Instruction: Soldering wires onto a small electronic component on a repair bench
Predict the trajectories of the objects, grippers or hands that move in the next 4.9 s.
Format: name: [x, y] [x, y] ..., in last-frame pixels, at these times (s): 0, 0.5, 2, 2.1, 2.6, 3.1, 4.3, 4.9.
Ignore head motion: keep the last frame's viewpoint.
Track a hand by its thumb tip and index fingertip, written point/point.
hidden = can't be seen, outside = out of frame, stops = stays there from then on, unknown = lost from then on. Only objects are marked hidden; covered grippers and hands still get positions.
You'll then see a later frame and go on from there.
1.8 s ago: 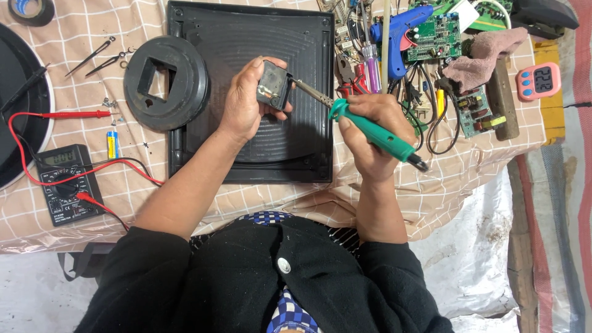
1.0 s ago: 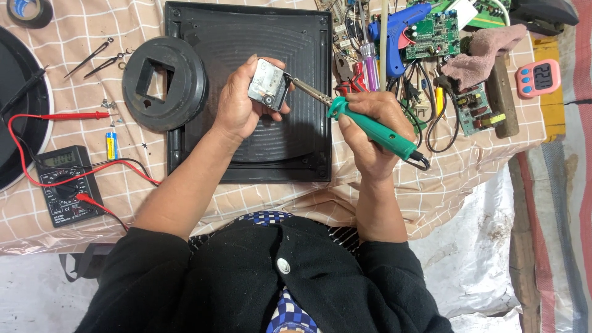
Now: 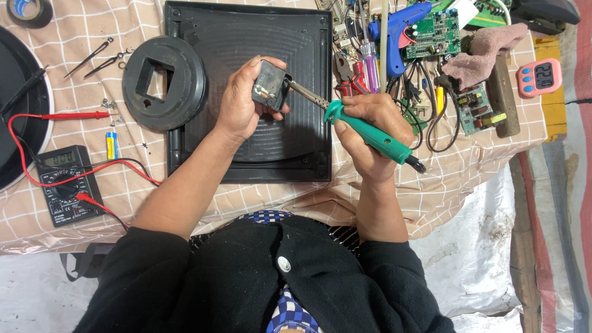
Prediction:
green-handled soldering iron: [356, 125] [353, 128] [381, 78] [382, 79] [383, 79] [383, 79] [355, 118] [350, 127]
right hand: [339, 121]/[348, 113] [336, 127]/[344, 119] [371, 73]/[379, 71] [372, 75]/[380, 71] [375, 74]/[380, 72] [374, 74]/[380, 72] [343, 116]/[349, 107] [330, 126]/[336, 118]

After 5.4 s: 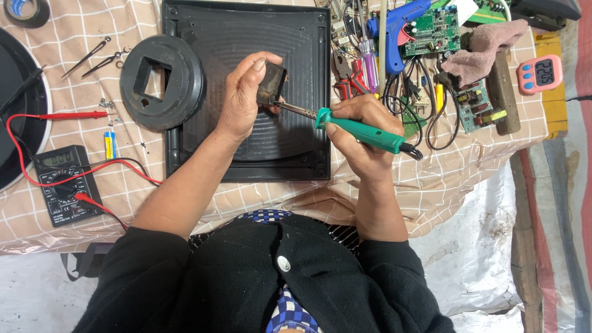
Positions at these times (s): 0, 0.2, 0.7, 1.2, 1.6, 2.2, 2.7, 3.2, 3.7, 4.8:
green-handled soldering iron: [349, 125] [348, 123] [347, 119] [383, 97] [378, 75] [376, 76] [374, 77] [379, 90] [353, 114] [352, 132]
left hand: [262, 61]/[280, 64] [261, 63]/[281, 63] [263, 62]/[282, 64] [257, 60]/[277, 61] [255, 61]/[277, 62] [252, 58]/[275, 60] [244, 55]/[274, 60] [244, 53]/[275, 59] [246, 56]/[277, 61] [258, 61]/[281, 65]
right hand: [328, 124]/[334, 117] [330, 119]/[339, 112] [331, 115]/[340, 109] [376, 96]/[384, 87] [368, 70]/[377, 66] [368, 73]/[376, 69] [366, 73]/[373, 70] [371, 89]/[376, 81] [340, 113]/[347, 103] [334, 131]/[339, 120]

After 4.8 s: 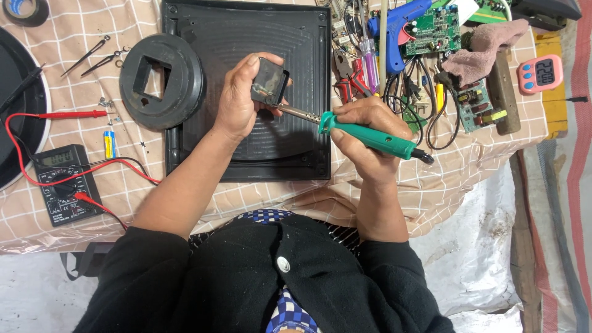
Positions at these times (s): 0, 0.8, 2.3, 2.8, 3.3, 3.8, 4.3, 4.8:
green-handled soldering iron: [353, 130] [390, 84] [378, 77] [381, 83] [361, 116] stops
left hand: [258, 60]/[282, 64] [254, 58]/[279, 61] [247, 55]/[280, 63] [243, 53]/[275, 60] [248, 56]/[278, 62] stops
right hand: [335, 130]/[340, 119] [381, 79]/[388, 77] [370, 72]/[376, 70] [371, 76]/[375, 75] [349, 116]/[358, 106] stops

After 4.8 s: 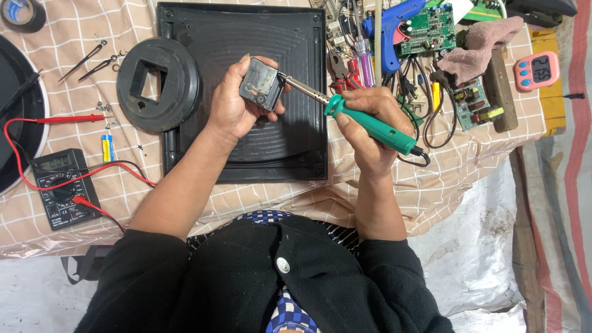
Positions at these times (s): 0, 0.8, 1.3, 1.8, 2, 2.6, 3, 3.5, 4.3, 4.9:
small black square clock movement: [262, 84] [261, 78] [260, 75] [258, 76] [256, 77] [258, 81] [261, 85] [259, 85] [260, 85] [269, 97]
green-handled soldering iron: [354, 116] [378, 78] [374, 76] [372, 76] [374, 78] [364, 113] [359, 113] [355, 124] [353, 123] [355, 128]
left hand: [247, 59]/[275, 66] [241, 53]/[270, 58] [240, 53]/[268, 57] [238, 51]/[268, 59] [238, 52]/[268, 60] [243, 54]/[272, 66] [249, 57]/[276, 70] [248, 56]/[275, 70] [248, 57]/[275, 69] [267, 77]/[286, 83]
right hand: [343, 114]/[349, 107] [367, 72]/[375, 69] [363, 70]/[371, 68] [364, 73]/[370, 70] [365, 72]/[372, 71] [353, 113]/[360, 104] [347, 111]/[355, 103] [342, 125]/[350, 117] [340, 125]/[347, 115] [340, 129]/[345, 118]

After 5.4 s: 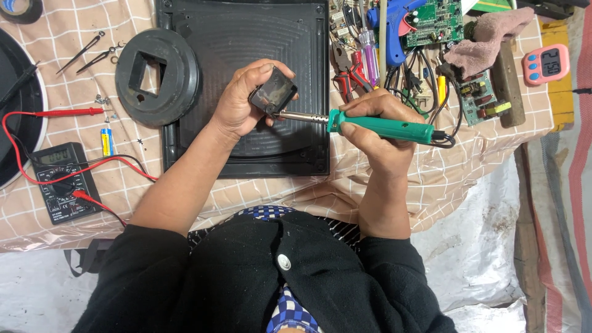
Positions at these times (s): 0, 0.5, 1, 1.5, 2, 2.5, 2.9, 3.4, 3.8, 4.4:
small black square clock movement: [273, 92] [272, 89] [270, 80] [268, 68] [263, 64] [262, 63] [262, 64] [261, 65] stops
green-handled soldering iron: [361, 124] [370, 120] [410, 88] [379, 69] [376, 66] [377, 65] [379, 66] [380, 69] [363, 114] [343, 117]
left hand: [271, 69]/[291, 76] [269, 67]/[288, 73] [259, 55]/[282, 63] [247, 46]/[272, 47] [238, 40]/[268, 46] [234, 39]/[265, 43] [235, 41]/[260, 48] [240, 43]/[263, 45] [238, 41]/[257, 47] [239, 41]/[256, 48]
right hand: [345, 127]/[350, 114] [354, 120]/[360, 110] [401, 80]/[407, 77] [370, 64]/[377, 58] [367, 61]/[373, 57] [370, 63]/[376, 59] [371, 63]/[376, 59] [373, 65]/[379, 61] [358, 117]/[364, 103] [338, 122]/[342, 108]

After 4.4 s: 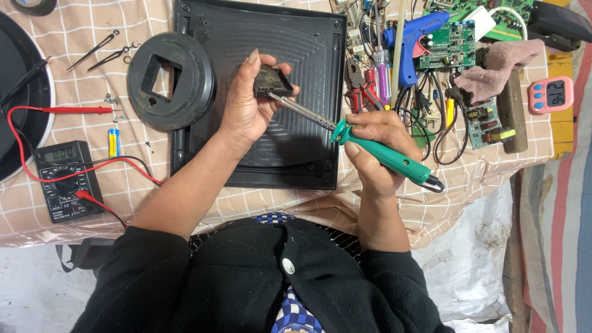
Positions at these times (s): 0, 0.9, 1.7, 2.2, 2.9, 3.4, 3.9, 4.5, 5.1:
small black square clock movement: [272, 81] [274, 82] [275, 83] [275, 83] [273, 82] [271, 81] [268, 81] [266, 92] [269, 100]
green-handled soldering iron: [357, 141] [360, 140] [360, 140] [360, 139] [392, 90] [391, 90] [391, 89] [386, 137] [369, 142]
left hand: [257, 56]/[272, 63] [260, 58]/[273, 64] [261, 59]/[273, 65] [262, 59]/[274, 66] [258, 56]/[270, 63] [255, 56]/[270, 61] [251, 53]/[271, 62] [257, 61]/[284, 74] [264, 67]/[291, 85]
right hand: [351, 146]/[356, 131] [354, 143]/[359, 131] [354, 143]/[360, 130] [354, 142]/[360, 129] [384, 87]/[393, 84] [382, 87]/[391, 83] [384, 87]/[391, 83] [384, 142]/[392, 126] [364, 147]/[368, 130]

